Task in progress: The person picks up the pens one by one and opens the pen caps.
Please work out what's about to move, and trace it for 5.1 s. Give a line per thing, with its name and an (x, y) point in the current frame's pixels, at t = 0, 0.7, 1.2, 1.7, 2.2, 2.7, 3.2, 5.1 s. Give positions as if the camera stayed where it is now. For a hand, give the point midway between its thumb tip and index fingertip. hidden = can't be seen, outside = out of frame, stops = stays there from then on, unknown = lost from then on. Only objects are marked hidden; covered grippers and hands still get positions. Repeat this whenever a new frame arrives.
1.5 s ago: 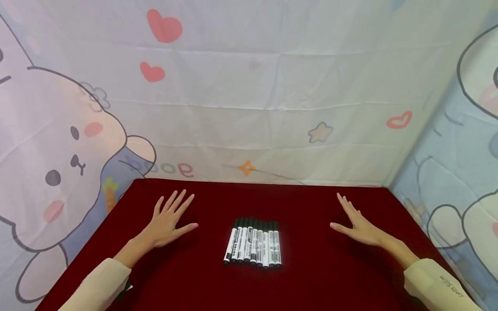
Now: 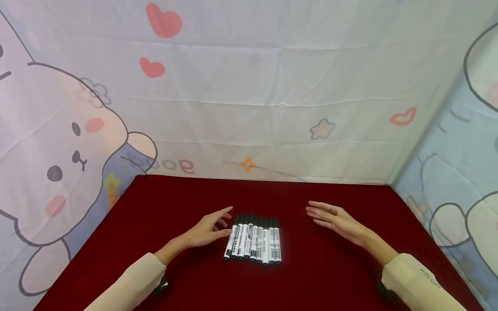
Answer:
white marker pen: (230, 242) (230, 242) (231, 242) (230, 241) (227, 240) (224, 227) (242, 225) (222, 218)
black pen cap: (237, 219) (237, 219) (236, 220) (236, 220) (236, 218) (239, 210) (264, 217) (313, 211)
left hand: (231, 215) (236, 222) (233, 225) (233, 227) (232, 227) (231, 216) (246, 219) (231, 214)
right hand: (308, 204) (303, 207) (301, 208) (300, 209) (301, 209) (298, 208) (282, 210) (302, 208)

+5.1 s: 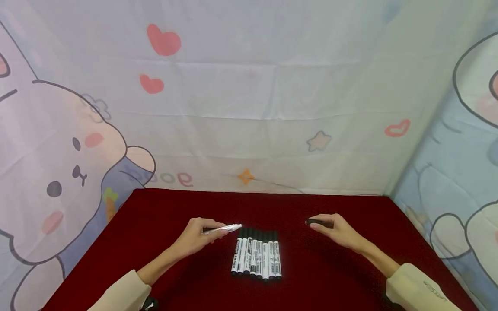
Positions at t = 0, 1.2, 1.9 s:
black pen cap: (313, 222) (306, 229) hidden
left hand: (230, 226) (225, 218) unknown

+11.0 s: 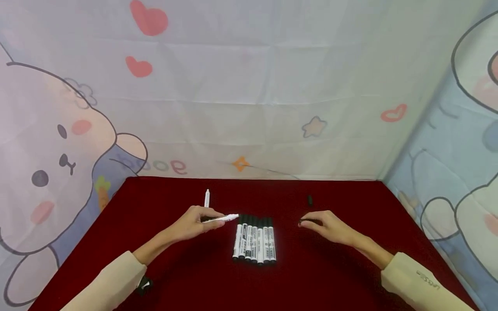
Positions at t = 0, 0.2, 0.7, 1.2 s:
white marker pen: hidden (223, 218) (218, 221) (211, 207)

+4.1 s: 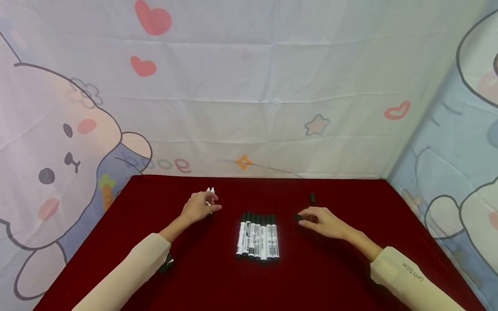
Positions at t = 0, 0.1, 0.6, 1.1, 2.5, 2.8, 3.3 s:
black pen cap: hidden (300, 216) (314, 201) (320, 194) (318, 198) stops

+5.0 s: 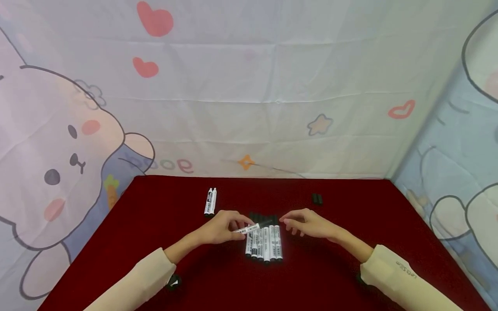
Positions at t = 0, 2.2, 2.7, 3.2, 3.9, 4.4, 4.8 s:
white marker pen: (244, 231) (233, 223) (239, 229) (231, 228) (214, 206) (208, 200) (205, 196)
black pen cap: (265, 223) (314, 220) (305, 226) (301, 230) (298, 234) stops
left hand: (247, 227) (237, 219) (243, 227) (235, 223) (218, 200) (211, 192) (209, 189)
right hand: (280, 218) (302, 220) (296, 224) (292, 228) (291, 232) stops

